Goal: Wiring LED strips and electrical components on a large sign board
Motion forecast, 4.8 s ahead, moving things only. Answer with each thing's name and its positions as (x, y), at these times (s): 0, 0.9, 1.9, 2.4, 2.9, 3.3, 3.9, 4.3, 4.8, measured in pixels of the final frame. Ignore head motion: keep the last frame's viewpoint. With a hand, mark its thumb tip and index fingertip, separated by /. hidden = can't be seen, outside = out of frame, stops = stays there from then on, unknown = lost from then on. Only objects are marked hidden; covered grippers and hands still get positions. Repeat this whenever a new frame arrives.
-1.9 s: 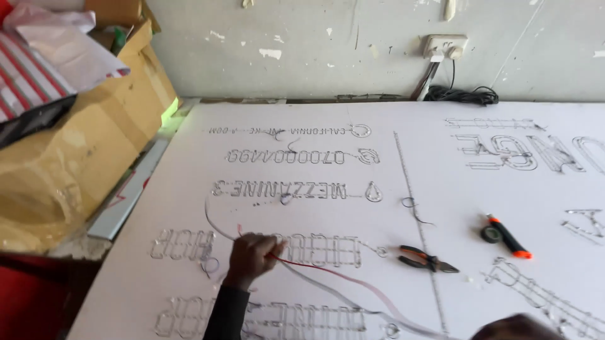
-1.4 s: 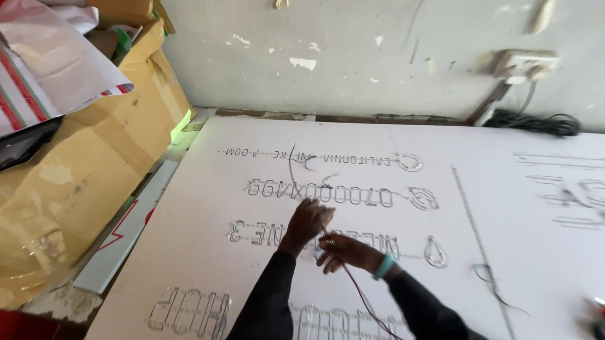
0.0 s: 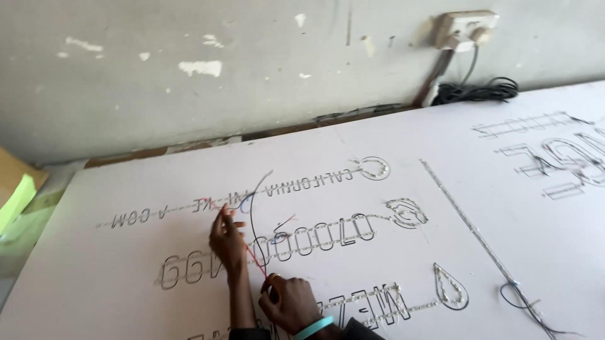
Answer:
red wire: (258, 263) (269, 300) (254, 306) (258, 305) (265, 325) (265, 321) (266, 324) (265, 322) (259, 317)
black wire: (257, 246) (247, 296) (271, 275) stops
left hand: (225, 214)/(227, 205) (228, 221)/(230, 209) (210, 220)/(211, 210) (212, 221)/(215, 211) (252, 211)/(256, 202) (254, 213)/(259, 203) (261, 212)/(261, 208) (259, 212)/(261, 208) (256, 212)/(262, 210)
right hand: (264, 296)/(267, 294) (264, 278)/(274, 278) (288, 201)/(296, 191) (226, 215)/(231, 216) (255, 209)/(254, 205) (258, 202)/(258, 200) (265, 204)/(261, 202) (261, 201)/(261, 203) (266, 201)/(267, 201)

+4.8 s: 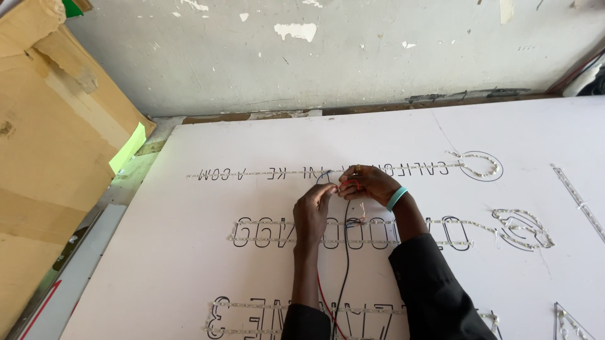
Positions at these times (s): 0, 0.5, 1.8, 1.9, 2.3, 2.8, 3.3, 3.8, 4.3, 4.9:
red wire: (322, 295) (332, 281) (334, 284) (334, 285) (330, 286) (332, 277) (325, 292) (329, 285) stops
left hand: (332, 188)/(338, 187) (313, 187)/(314, 186) (318, 185)/(322, 185) (318, 186)/(320, 185) (321, 185)/(322, 182) (322, 189)/(326, 185) (328, 191)/(332, 189) (321, 186)/(325, 182) (326, 186)/(329, 186) (327, 188)/(333, 185)
right hand: (343, 178)/(343, 179) (319, 188)/(317, 185) (321, 183)/(325, 182) (318, 184)/(322, 183) (327, 181)/(332, 189) (338, 195)/(337, 187) (336, 186)/(336, 191) (334, 182)/(335, 176) (332, 183)/(334, 189) (346, 197)/(343, 182)

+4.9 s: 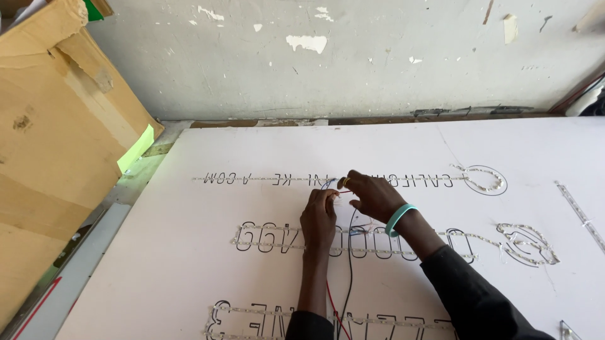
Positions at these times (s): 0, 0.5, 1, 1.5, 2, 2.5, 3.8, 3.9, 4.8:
red wire: (331, 297) (335, 310) (335, 309) (335, 306) (336, 308) (331, 305) (337, 298) (337, 296) (333, 302)
right hand: (351, 206)/(348, 192) (347, 193)/(347, 203) (345, 196)/(352, 194) (342, 182)/(344, 199) (348, 192)/(349, 199) (342, 192)/(346, 190) (347, 187)/(342, 195) (347, 179)/(350, 180) (345, 189)/(343, 193)

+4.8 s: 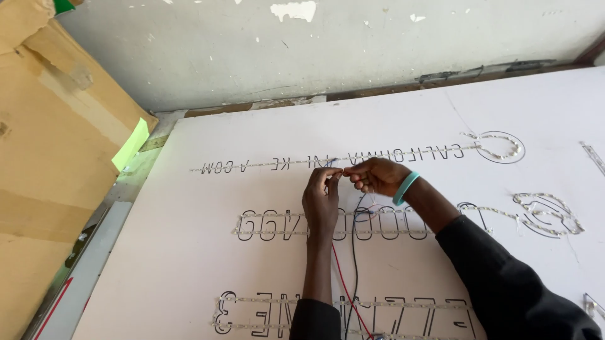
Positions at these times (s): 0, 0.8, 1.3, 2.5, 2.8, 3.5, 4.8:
red wire: (343, 281) (340, 230) outside stops
black wire: (354, 260) (354, 260) (354, 260) hidden hidden hidden outside
left hand: (337, 174)/(341, 171) (321, 162)/(312, 155) outside unknown

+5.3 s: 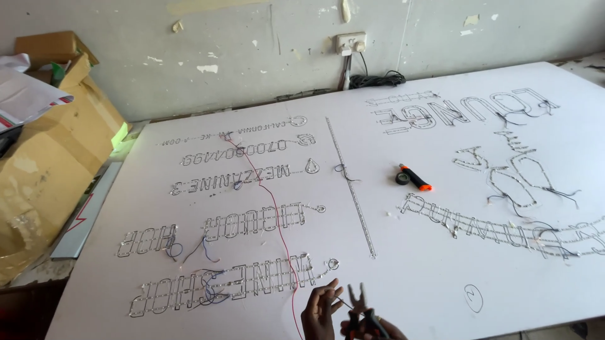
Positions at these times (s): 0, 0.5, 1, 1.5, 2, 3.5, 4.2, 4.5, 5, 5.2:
black wire: (345, 303) hidden hidden hidden hidden outside (302, 245) (299, 218) (221, 137) (223, 153)
orange and black pliers: (360, 314) (363, 330) outside outside outside (431, 336) (366, 173) stops
left hand: (330, 293)/(335, 293) (352, 309)/(359, 313) (362, 328)/(371, 330) outside outside (371, 326)/(373, 332) (253, 227)/(259, 226) (241, 196)/(242, 200) (187, 136)/(187, 136) (196, 135)/(197, 135)

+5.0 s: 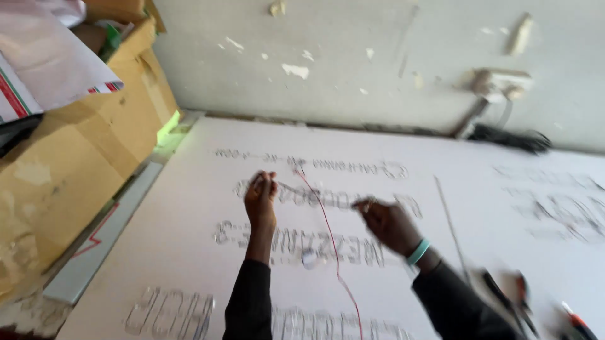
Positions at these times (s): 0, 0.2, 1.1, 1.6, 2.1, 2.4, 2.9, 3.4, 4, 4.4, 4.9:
black wire: (317, 195) (300, 201) (306, 214) (300, 220) (302, 224) (290, 222) (290, 228) (290, 242) (287, 229) stops
left hand: (267, 176)/(265, 174) (270, 163)/(270, 162) (285, 165)/(286, 157) (281, 166)/(284, 159) (285, 170)/(288, 168) (288, 161)/(290, 158) (297, 164)/(299, 160) (302, 167)/(302, 161) (296, 165)/(295, 164) stops
right hand: (360, 216)/(357, 212) (331, 213)/(325, 217) (301, 171)/(300, 173) (299, 172)/(300, 176) (300, 175)/(303, 178) (295, 164)/(300, 168) (308, 157)/(309, 156) (307, 158)/(307, 157) (301, 163)/(303, 163) (300, 161)/(302, 163) (304, 164)/(305, 166)

